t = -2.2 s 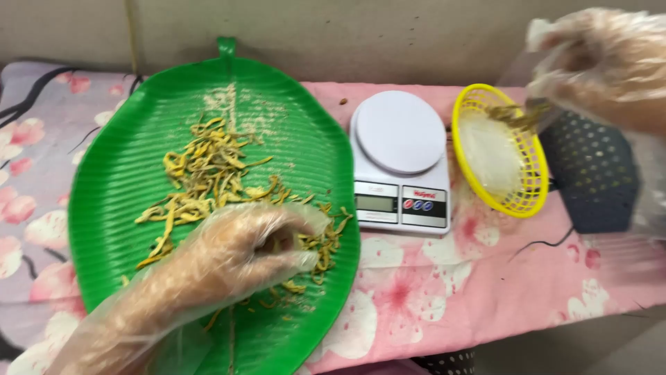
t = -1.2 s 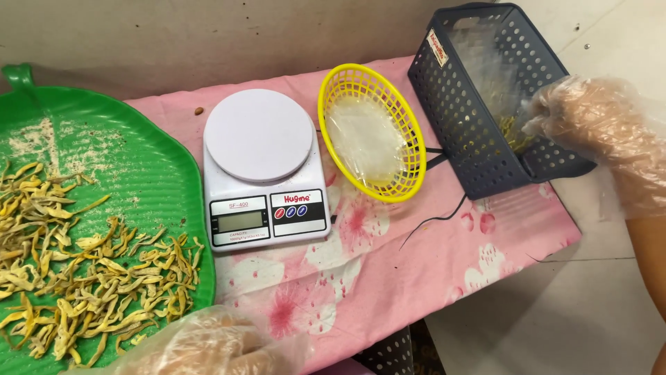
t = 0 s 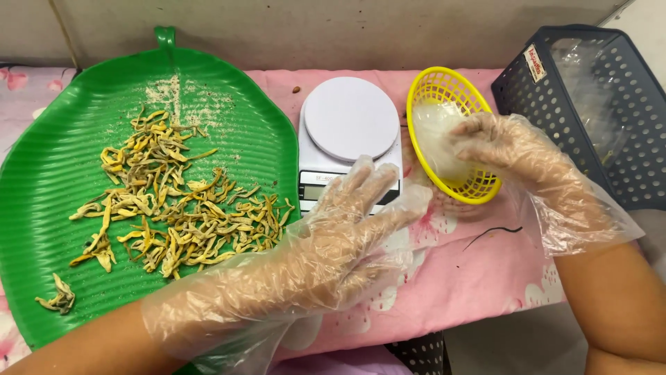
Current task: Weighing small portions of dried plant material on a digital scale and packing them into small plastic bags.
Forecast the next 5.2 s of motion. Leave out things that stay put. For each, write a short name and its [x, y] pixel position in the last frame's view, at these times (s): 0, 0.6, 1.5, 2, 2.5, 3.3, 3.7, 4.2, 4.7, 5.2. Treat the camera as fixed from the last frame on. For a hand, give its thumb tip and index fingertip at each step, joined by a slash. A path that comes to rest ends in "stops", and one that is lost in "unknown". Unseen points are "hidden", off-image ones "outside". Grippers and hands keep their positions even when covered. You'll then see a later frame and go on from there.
small clear plastic bag: [442, 141] [410, 116] [185, 156] [191, 159] [165, 141] [118, 105] [166, 128] [151, 127] [156, 124] [162, 133]
pinch of dried yellow plant strips: hidden hidden hidden hidden hidden [227, 166] [213, 103] [180, 94] [168, 103] [220, 113]
left hand: [391, 270]/[414, 205] [355, 218]/[307, 125] [179, 161]/[172, 172] [156, 167]/[187, 172] [145, 153]/[144, 166] [108, 125]/[113, 133] [147, 141]/[137, 149] [132, 140]/[128, 150] [132, 139]/[128, 144] [144, 139]/[138, 152]
right hand: [458, 154]/[452, 134] [412, 108]/[437, 129] [196, 171]/[213, 174] [200, 167]/[258, 183] [228, 162]/[262, 198] [223, 167]/[225, 169] [232, 107]/[232, 107] [193, 93]/[219, 82] [181, 103]/[204, 88] [235, 111]/[253, 96]

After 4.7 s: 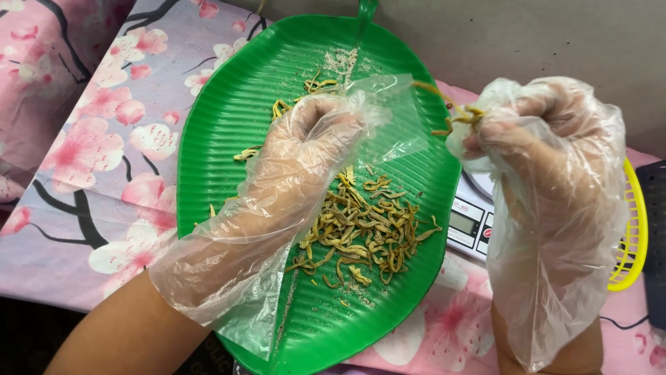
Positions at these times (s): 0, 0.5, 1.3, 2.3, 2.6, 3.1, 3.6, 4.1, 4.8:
small clear plastic bag: [390, 117] [390, 126] [392, 124] [401, 148] [399, 148] [400, 155] [396, 132] [391, 145] [396, 139]
pinch of dried yellow plant strips: [462, 115] [485, 136] [426, 130] [416, 151] [410, 154] [396, 159] [408, 145] [381, 155] [386, 155]
left hand: [360, 122]/[351, 125] [369, 126]/[356, 136] [362, 126]/[356, 131] [396, 150]/[387, 132] [398, 162]/[390, 142] [406, 172]/[401, 159] [395, 163]/[392, 136] [374, 126]/[393, 123] [374, 134]/[391, 137]
right hand: [485, 123]/[517, 116] [517, 144]/[539, 135] [443, 136]/[453, 141] [420, 142]/[439, 138] [410, 150]/[432, 140] [408, 152]/[427, 150] [438, 133]/[451, 136] [412, 154]/[406, 153] [411, 162]/[408, 153]

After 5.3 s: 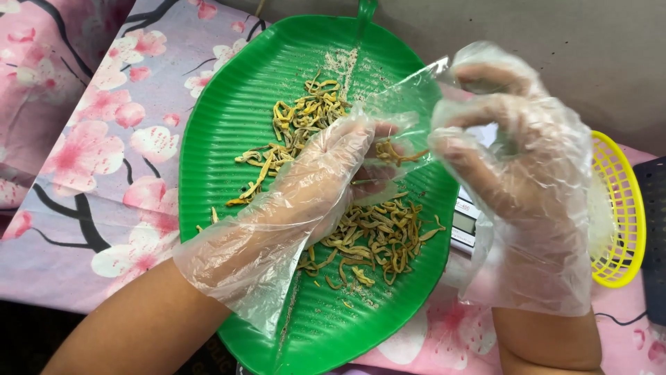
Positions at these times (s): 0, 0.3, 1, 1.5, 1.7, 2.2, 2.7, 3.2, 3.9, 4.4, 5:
small clear plastic bag: [401, 123] [400, 141] [334, 49] [325, 46] [320, 47] [324, 55] [333, 86] [337, 91] [351, 115] [343, 87] [347, 86]
pinch of dried yellow plant strips: [393, 153] [382, 170] [306, 96] [296, 91] [295, 92] [303, 100] [300, 125] [306, 129] [323, 150] [317, 127] [316, 128]
pinch of dried yellow plant strips: hidden hidden hidden hidden hidden [362, 129] [404, 127] [417, 112] [478, 48] [435, 65] [422, 68]
left hand: [364, 125]/[392, 132] [367, 124]/[391, 127] [252, 37]/[294, 33] [245, 25]/[290, 30] [245, 36]/[291, 31] [260, 43]/[297, 44] [274, 62]/[308, 72] [283, 67]/[315, 77] [305, 88]/[332, 96] [289, 72]/[322, 73] [287, 73]/[322, 75]
right hand: [445, 132]/[445, 131] [443, 143]/[417, 158] [385, 123]/[409, 130] [320, 91]/[333, 94] [332, 139]/[349, 141] [364, 129]/[373, 132] [413, 129]/[418, 118] [433, 97]/[439, 102] [490, 73]/[518, 47] [461, 74]/[457, 71] [446, 77]/[464, 73]

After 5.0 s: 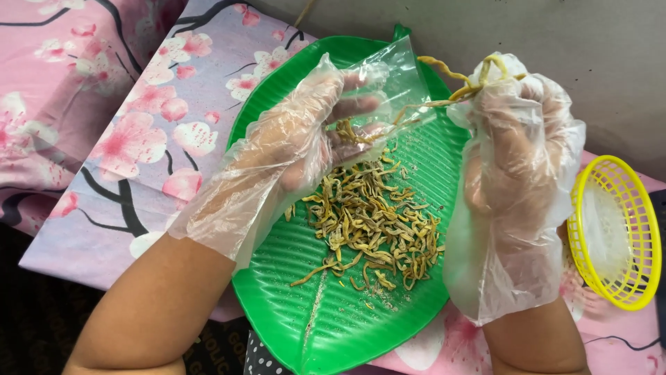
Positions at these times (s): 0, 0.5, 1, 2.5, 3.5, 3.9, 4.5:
small clear plastic bag: [387, 96] [389, 124] [388, 130] [371, 89] [394, 103] [398, 117] [386, 99]
pinch of dried yellow plant strips: [354, 133] [364, 153] [365, 158] hidden hidden hidden hidden
pinch of dried yellow plant strips: [466, 83] [398, 114] [378, 138] hidden hidden hidden hidden
left hand: [334, 80]/[363, 84] [351, 90]/[380, 98] [356, 93]/[384, 101] [350, 95]/[334, 87] [368, 101]/[355, 103] [362, 103]/[364, 119] [345, 88]/[365, 90]
right hand: [491, 93]/[506, 91] [433, 109]/[432, 118] [450, 122]/[388, 106] [422, 111]/[425, 115] [465, 107]/[475, 113] [463, 109]/[471, 126] [445, 137]/[429, 124]

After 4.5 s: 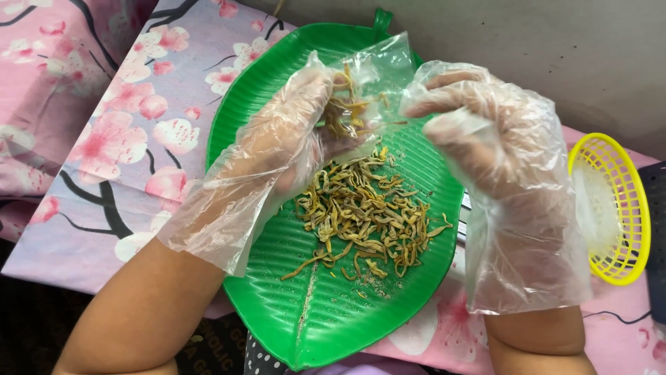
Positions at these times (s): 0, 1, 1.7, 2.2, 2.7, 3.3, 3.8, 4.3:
small clear plastic bag: [369, 89] [344, 56] [351, 55] [357, 58] [359, 58] [373, 60] [395, 98] [399, 163]
left hand: [327, 80]/[348, 81] [341, 96]/[328, 82] [342, 97]/[326, 84] [351, 119]/[340, 89] [351, 125]/[341, 85] [356, 112]/[347, 96] [369, 182]/[385, 159] [390, 185]/[381, 171]
right hand: [426, 125]/[412, 113] [380, 145]/[380, 141] [371, 146]/[370, 142] [375, 144]/[371, 132] [407, 111]/[416, 107] [405, 152]/[402, 143] [435, 106]/[435, 116] [414, 154]/[433, 156]

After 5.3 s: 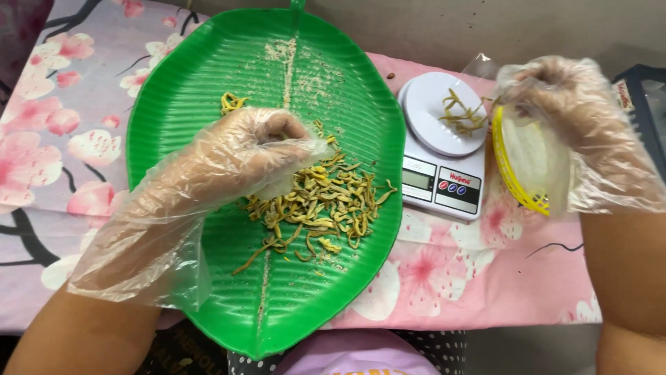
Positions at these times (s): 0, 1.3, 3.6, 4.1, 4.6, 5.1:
small clear plastic bag: [465, 104] [452, 114] outside outside outside outside
left hand: [318, 153]/[311, 163] [315, 180]/[324, 178] [641, 228]/[614, 231] [577, 207]/[559, 219] [531, 211]/[529, 212] [495, 233]/[518, 226]
right hand: [510, 91]/[518, 84] [460, 101]/[473, 95] outside outside outside [557, 157]/[557, 142]

